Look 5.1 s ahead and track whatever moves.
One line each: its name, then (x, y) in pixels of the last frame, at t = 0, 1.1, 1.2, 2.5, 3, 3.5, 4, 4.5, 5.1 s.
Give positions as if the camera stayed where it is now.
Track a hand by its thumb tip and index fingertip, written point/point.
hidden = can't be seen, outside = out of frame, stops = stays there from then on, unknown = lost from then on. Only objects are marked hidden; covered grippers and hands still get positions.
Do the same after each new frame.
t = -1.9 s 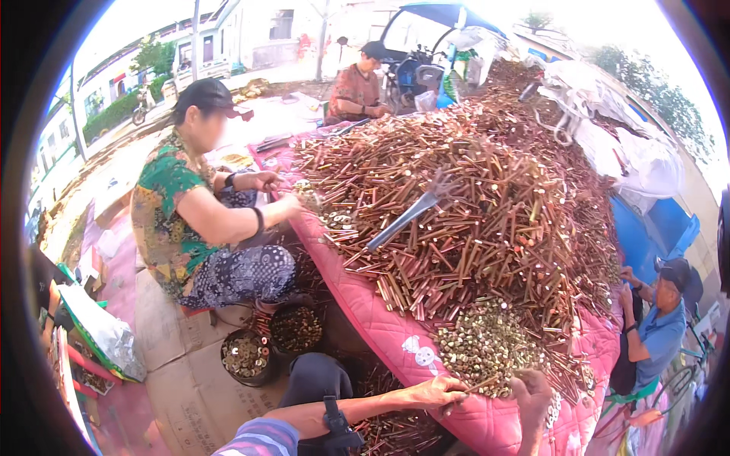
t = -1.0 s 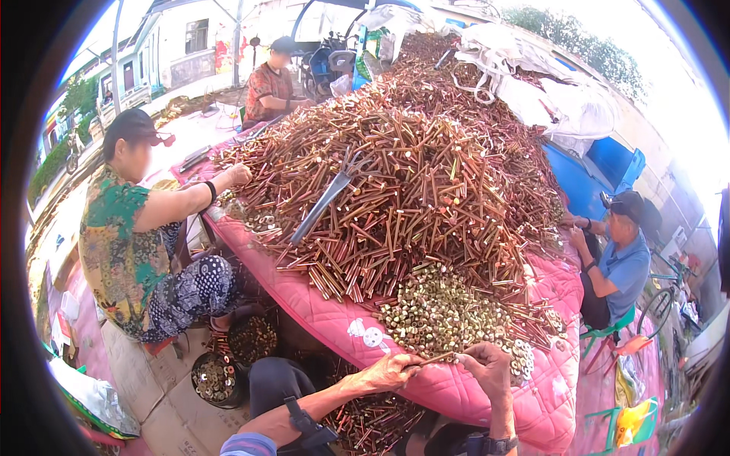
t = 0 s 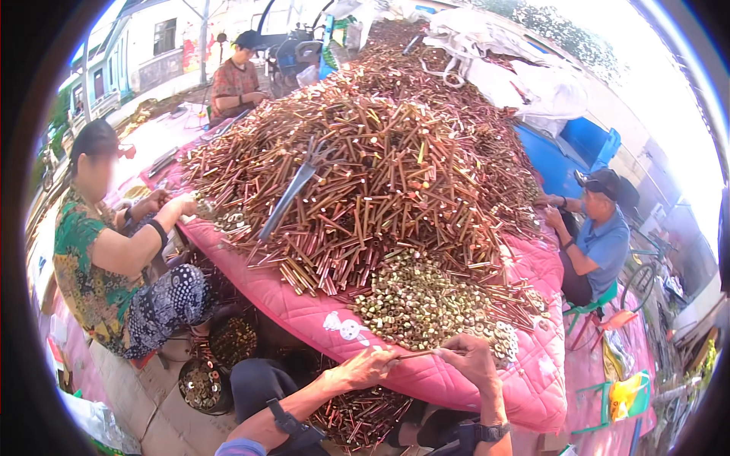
right hand: (440, 352)/(445, 347) (441, 349)/(440, 348) (441, 348)/(439, 348) (450, 346)/(455, 335) (449, 346)/(454, 342) (447, 346)/(454, 345) (444, 345)/(445, 344) (447, 346)/(443, 338) (439, 352)/(439, 343)

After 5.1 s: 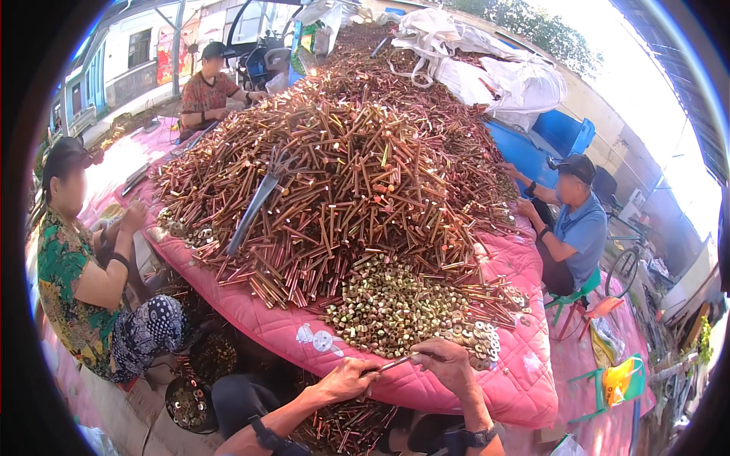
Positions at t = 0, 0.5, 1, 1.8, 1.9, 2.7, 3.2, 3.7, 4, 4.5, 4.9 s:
left hand: (378, 375)/(385, 371) (380, 371)/(385, 370) (378, 359)/(381, 365) (375, 349)/(373, 370) (373, 347)/(372, 370) (374, 347)/(370, 371) stops
right hand: (417, 358)/(416, 349) (420, 354)/(419, 345) (420, 354)/(419, 344) (417, 358)/(416, 346) (415, 359)/(415, 347) (413, 360)/(412, 351) (410, 362)/(410, 365) (405, 364)/(409, 372) (407, 360)/(407, 372) (402, 363)/(405, 379) (407, 361)/(410, 378)

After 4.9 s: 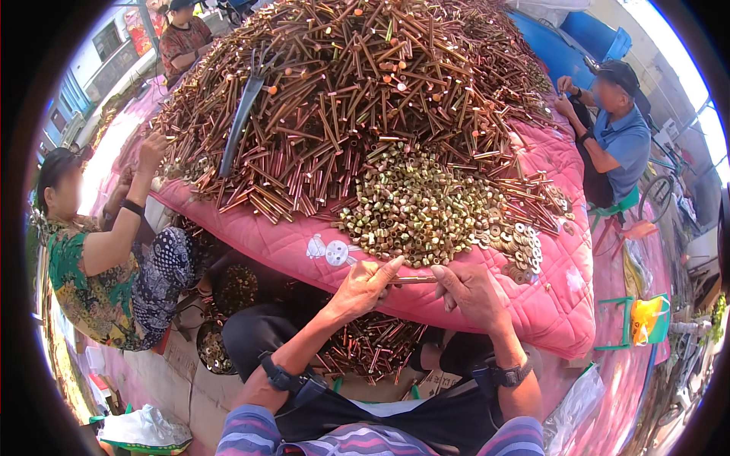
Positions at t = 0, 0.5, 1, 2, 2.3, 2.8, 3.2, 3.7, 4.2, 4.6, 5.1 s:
long brass-coloured bolt: hidden hidden hidden hidden (486, 181) (472, 232) (437, 269) (440, 264) (444, 263) (444, 270) (449, 265)
flat metal washer: hidden hidden hidden hidden hidden hidden hidden hidden (477, 243) (463, 257) (441, 269)
left hand: (398, 259)/(393, 290) (396, 256)/(395, 289) (402, 269)/(403, 293) (412, 290)/(408, 289) (415, 290)/(411, 284) (424, 287)/(421, 272) (429, 287)/(426, 298) (432, 280)/(431, 293) (434, 281)/(431, 293) (429, 286)/(431, 288) (429, 281)/(434, 280)
right hand: (437, 272)/(441, 292) (435, 267)/(442, 293) (442, 263)/(448, 300) (495, 187)/(493, 179) (495, 188)/(498, 183) (472, 238)/(471, 236) (458, 268)/(453, 260) (525, 234)/(528, 233) (486, 244)/(481, 245) (469, 253)/(461, 247) (449, 270)/(441, 264)

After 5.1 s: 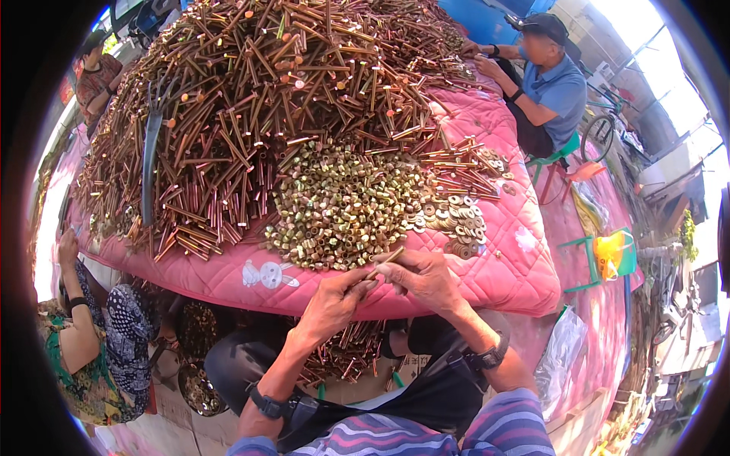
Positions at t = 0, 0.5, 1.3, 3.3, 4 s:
long brass-coloured bolt: (386, 261) (377, 256) (382, 260) (371, 272) (371, 281)
copper-coloured metal sleeve: hidden hidden (418, 227) (390, 258) (386, 272)
left hand: (369, 282)/(375, 278) (366, 279)/(370, 285) (366, 282)/(365, 292) (365, 283)/(365, 288) (365, 290)/(360, 298)
right hand: (386, 268)/(376, 262) (447, 200)/(451, 190) (430, 220)/(426, 201) (411, 252)/(408, 242) (405, 269)/(404, 259)

